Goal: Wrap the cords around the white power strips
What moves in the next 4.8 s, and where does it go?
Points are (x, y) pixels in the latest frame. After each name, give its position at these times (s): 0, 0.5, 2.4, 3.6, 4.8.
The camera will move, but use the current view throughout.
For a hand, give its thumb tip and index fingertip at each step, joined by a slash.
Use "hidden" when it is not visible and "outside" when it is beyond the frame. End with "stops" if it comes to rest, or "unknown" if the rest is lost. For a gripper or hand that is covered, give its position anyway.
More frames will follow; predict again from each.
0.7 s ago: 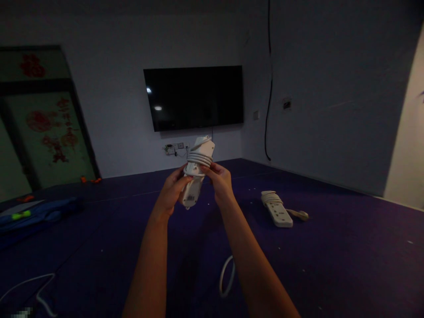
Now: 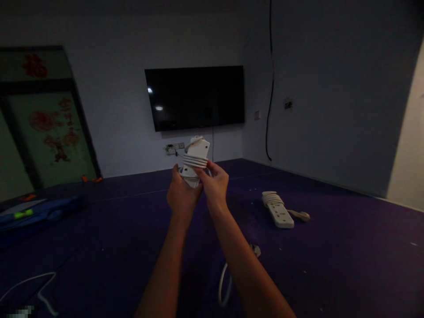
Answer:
white power strip with blue sockets and cord: (194, 163) (178, 168) (200, 170) (182, 159) (183, 172)
left hand: (205, 181)/(178, 165) (190, 174)/(184, 173) (202, 180)/(189, 169) (196, 173)/(175, 156) (181, 166)/(195, 172)
right hand: (195, 167)/(201, 158) (203, 170)/(201, 167) (204, 164)/(198, 174) (182, 170)/(184, 175) (193, 171)/(191, 168)

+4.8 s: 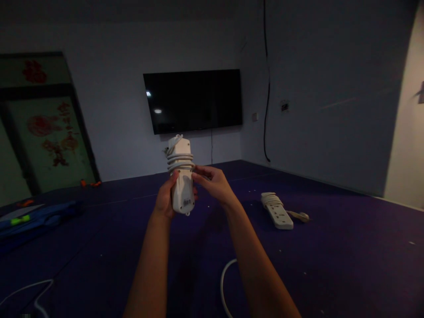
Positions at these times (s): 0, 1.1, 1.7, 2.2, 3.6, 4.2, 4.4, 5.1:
white power strip with blue sockets and cord: (182, 175) (182, 162) (169, 170) (179, 174) (197, 162) (173, 166) (180, 169) (188, 173)
left hand: (179, 169)/(194, 175) (194, 184)/(169, 160) (175, 174)/(181, 168) (182, 176)/(190, 172) (198, 183)/(175, 161) (175, 171)/(183, 174) (183, 172)/(186, 176) (189, 177)/(195, 183)
right hand: (191, 174)/(189, 171) (186, 174)/(197, 163) (210, 164)/(208, 162) (195, 172)/(187, 166) (190, 173)/(201, 171) (208, 166)/(203, 170) (205, 174)/(201, 172) (188, 181)/(186, 175)

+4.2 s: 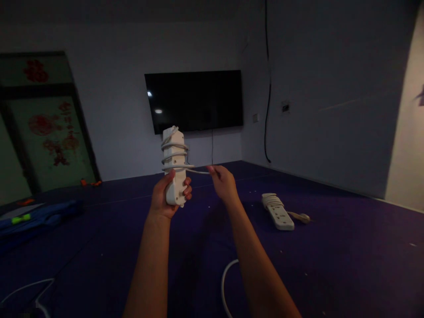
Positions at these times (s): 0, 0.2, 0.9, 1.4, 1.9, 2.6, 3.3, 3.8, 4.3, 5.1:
white power strip with blue sockets and cord: (175, 166) (182, 169) (189, 173) (200, 163) (204, 160) (181, 163) (193, 169) (199, 167) (196, 161) (183, 171)
left hand: (177, 171)/(185, 174) (185, 172)/(188, 176) (191, 177)/(197, 184) (193, 175)/(186, 166) (201, 179)/(190, 157) (196, 177)/(184, 162) (200, 180)/(196, 170) (201, 178)/(195, 163) (199, 175)/(170, 159) (185, 173)/(195, 171)
right hand: (210, 166)/(204, 170) (207, 175)/(203, 172) (190, 181)/(187, 175) (193, 177)/(195, 174) (192, 175)/(199, 182) (205, 170)/(204, 175) (195, 176)/(189, 172) (199, 167)/(200, 171) (194, 171)/(197, 170) (211, 171)/(204, 170)

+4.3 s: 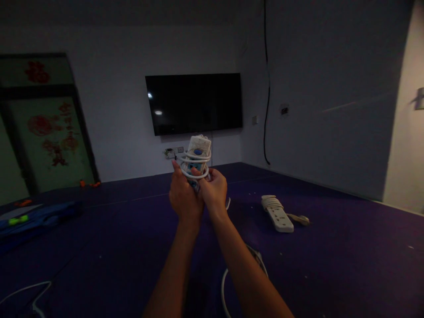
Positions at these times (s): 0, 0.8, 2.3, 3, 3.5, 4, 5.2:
white power strip with blue sockets and cord: (197, 163) (184, 172) (182, 165) (191, 180) (202, 187) (206, 168) (178, 177)
left hand: (200, 177)/(171, 160) (186, 174)/(196, 172) (202, 182)/(191, 169) (196, 186)/(201, 179) (207, 196)/(208, 180) (209, 186)/(186, 160) (177, 179)/(192, 168)
right hand: (195, 172)/(197, 172) (211, 173)/(205, 171) (188, 177)/(196, 176) (210, 172)/(205, 169) (205, 183)/(205, 182) unknown

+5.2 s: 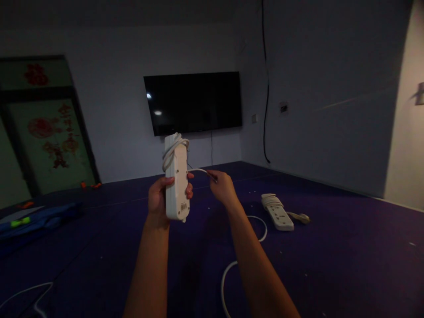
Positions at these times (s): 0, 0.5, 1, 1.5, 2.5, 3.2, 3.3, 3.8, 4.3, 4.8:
white power strip with blue sockets and cord: (176, 178) (186, 185) (191, 186) (189, 177) (198, 189) (193, 164) (193, 164) (189, 179) (155, 179) (133, 180)
left hand: (174, 179)/(190, 169) (184, 183)/(201, 180) (191, 180)/(197, 180) unknown
right hand: (212, 181)/(203, 172) (191, 179)/(189, 179) (192, 177)/(202, 171) (193, 172)/(201, 170) (207, 179)/(206, 177) unknown

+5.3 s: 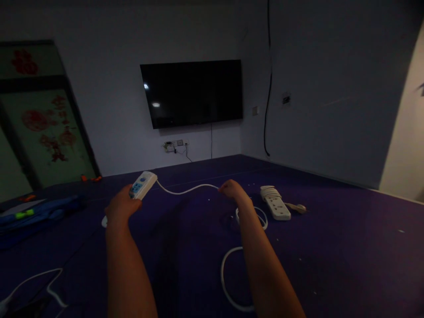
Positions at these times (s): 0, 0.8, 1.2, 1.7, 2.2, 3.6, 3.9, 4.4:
white power strip with blue sockets and cord: (135, 193) (167, 217) (167, 225) (168, 227) (170, 227) (163, 230) (165, 229) (172, 227)
right hand: (219, 192)/(220, 194) (246, 165)/(247, 166) (238, 163)/(237, 159) (228, 167)/(225, 161) (204, 171)/(195, 153) (224, 156)/(220, 156) (211, 156)/(203, 152) (209, 211)/(204, 196)

